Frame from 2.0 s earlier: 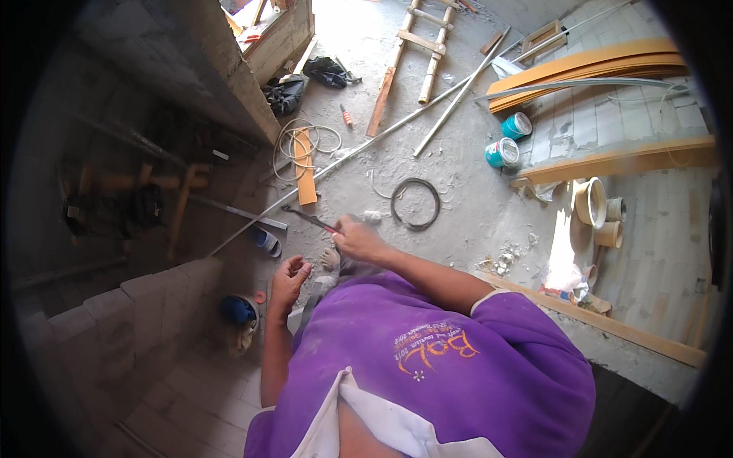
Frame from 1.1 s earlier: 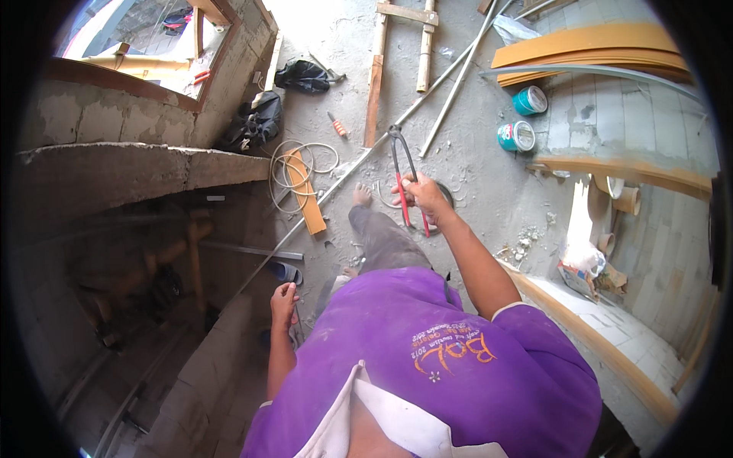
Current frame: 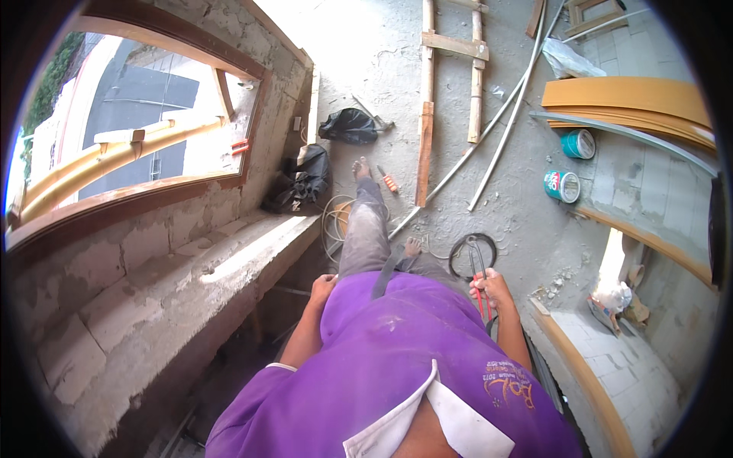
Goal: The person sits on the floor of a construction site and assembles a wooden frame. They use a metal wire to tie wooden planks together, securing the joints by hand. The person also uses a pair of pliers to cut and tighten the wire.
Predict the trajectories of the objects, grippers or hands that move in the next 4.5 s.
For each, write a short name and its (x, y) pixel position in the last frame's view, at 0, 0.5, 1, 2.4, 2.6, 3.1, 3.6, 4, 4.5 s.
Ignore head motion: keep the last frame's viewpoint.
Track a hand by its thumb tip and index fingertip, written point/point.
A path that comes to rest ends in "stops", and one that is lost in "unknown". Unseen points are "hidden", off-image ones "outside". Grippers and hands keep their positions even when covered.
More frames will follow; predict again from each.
red-handled pliers: (479, 281) (457, 205) (460, 203) (441, 66) (423, 70) (411, 57) (404, 71) (409, 63) (394, 58)
left hand: (338, 275)/(334, 278) (296, 202)/(293, 212) (294, 137)/(286, 147) outside/(377, 4) outside outside outside outside outside
right hand: (475, 283)/(477, 276) (460, 208)/(460, 206) (455, 204)/(458, 214) (422, 64)/(428, 76) (408, 66)/(412, 80) (397, 54)/(402, 66) (391, 70)/(395, 81) (396, 64)/(400, 74) (375, 53)/(377, 64)

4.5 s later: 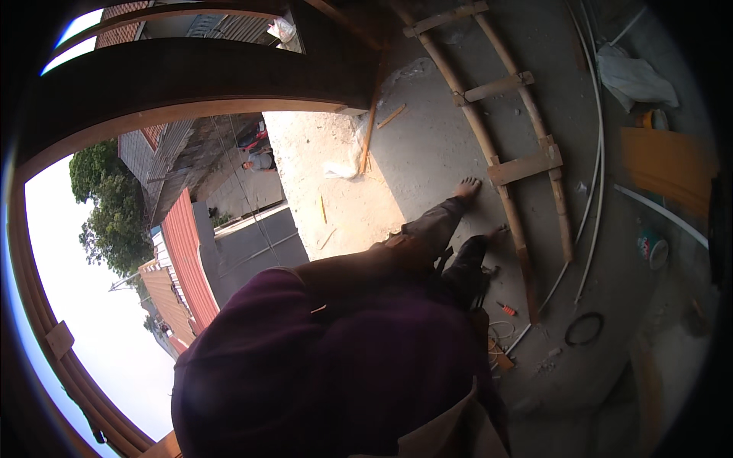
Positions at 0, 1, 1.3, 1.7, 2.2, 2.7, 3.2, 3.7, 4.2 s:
red-handled pliers: (481, 295) (482, 317) (482, 322) (487, 328) (483, 329) (460, 317) (441, 307) (466, 283) (482, 289)
left hand: (435, 266)/(425, 260) (436, 286)/(423, 274) (444, 300)/(436, 290) (441, 302)/(435, 296) (437, 300)/(432, 297) (423, 284)/(419, 277) (429, 220)/(419, 206) (475, 213)/(484, 202) (512, 250)/(531, 245)
right hand: (464, 308)/(469, 310) (443, 332)/(449, 328) (460, 339)/(464, 336) (471, 341)/(475, 338) (466, 339)/(471, 338) (450, 324)/(456, 326) (452, 305)/(442, 301) (466, 280)/(462, 274) (480, 288)/(480, 286)

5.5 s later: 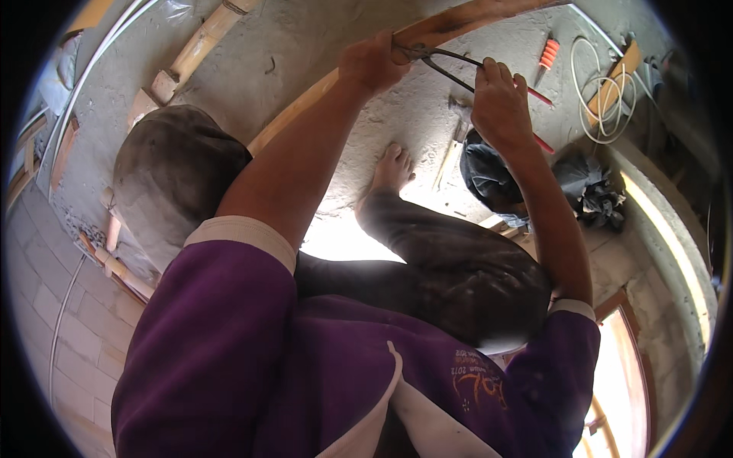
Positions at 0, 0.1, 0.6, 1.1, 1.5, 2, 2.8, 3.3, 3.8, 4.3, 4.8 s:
red-handled pliers: (472, 78) (472, 77) (470, 79) (465, 80) (461, 85) (455, 91) (458, 89) (457, 86) (465, 83) (455, 117) (473, 98)
right hand: (483, 91)/(483, 77) (483, 90)/(485, 73) (477, 96)/(485, 68) (475, 97)/(482, 71) (470, 106)/(475, 77) (455, 116)/(462, 83) (460, 110)/(463, 84) (461, 95)/(467, 90) (472, 102)/(478, 100) (435, 107)/(453, 124) (468, 114)/(476, 109)

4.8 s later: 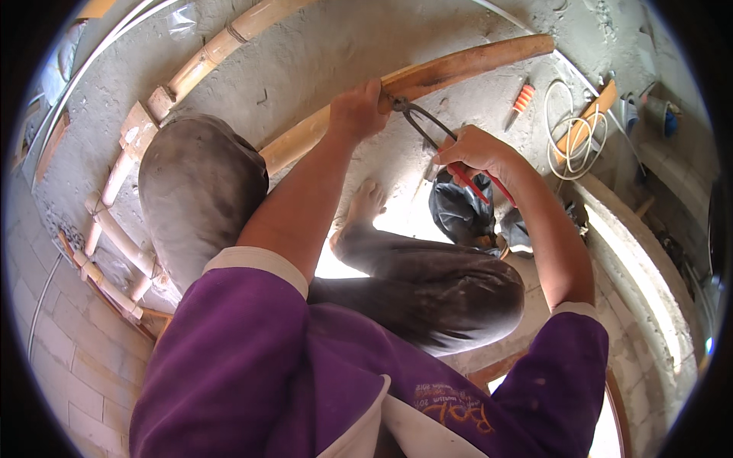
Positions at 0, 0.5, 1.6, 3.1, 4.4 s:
red-handled pliers: (444, 144) (453, 131) (438, 144) (429, 161) (436, 147)
right hand: (438, 160)/(446, 155) (456, 141)/(452, 107) (431, 179)/(437, 179) (425, 168)/(430, 172) (439, 170)/(441, 157)

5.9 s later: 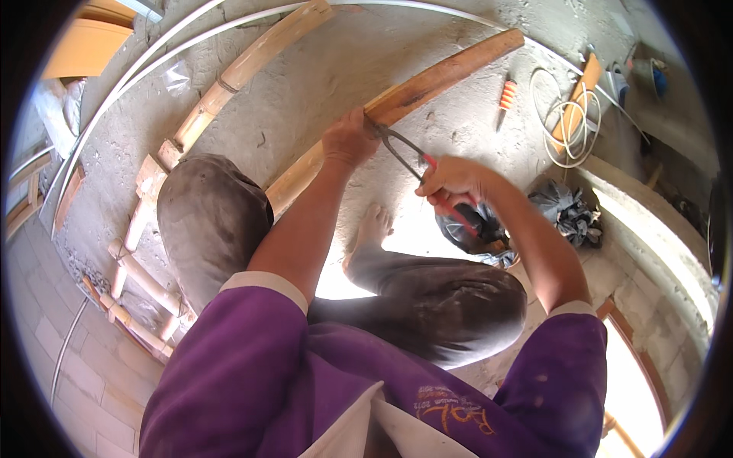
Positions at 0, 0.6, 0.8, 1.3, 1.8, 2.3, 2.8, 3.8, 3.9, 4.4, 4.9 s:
red-handled pliers: (421, 167) (435, 135) (437, 135) (432, 128) (434, 140) (423, 161) (417, 165) (425, 167) (425, 166) (421, 166) (480, 168)
left hand: (378, 128)/(361, 112) (377, 127)/(360, 114) (381, 131)/(362, 112) (381, 131)/(360, 113) (381, 133)/(360, 114) (375, 130)/(356, 114) (368, 128)/(352, 114) (370, 131)/(358, 111) (372, 130)/(360, 111) (369, 130)/(355, 103) (364, 147)/(341, 106)
right hand: (422, 197)/(429, 194) (445, 141)/(436, 110) (450, 139)/(448, 113) (437, 129)/(446, 127) (429, 143)/(451, 153) (417, 165)/(431, 181) (402, 171)/(417, 189) (413, 169)/(423, 189) (415, 166)/(424, 184) (416, 168)/(422, 180) (471, 160)/(467, 176)

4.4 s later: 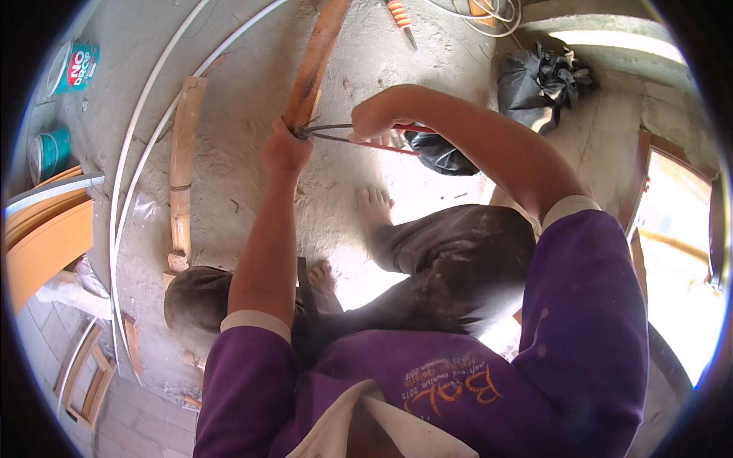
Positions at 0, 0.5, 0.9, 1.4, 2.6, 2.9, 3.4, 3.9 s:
red-handled pliers: (354, 134) (411, 94) (416, 86) (407, 101) stops
left hand: (310, 135)/(282, 123) (314, 151)/(275, 134) (314, 147)/(276, 126) (304, 182)/(268, 159) (189, 146)/(177, 149) (199, 212)/(175, 190) (201, 205)/(182, 195) (204, 204)/(183, 191)
right hand: (358, 137)/(375, 143) (403, 93)/(416, 108) (413, 89)/(424, 96) (402, 99)/(416, 99) (406, 103)/(419, 100) (442, 152)/(435, 152) (435, 200)/(426, 203) (449, 203)/(439, 207)

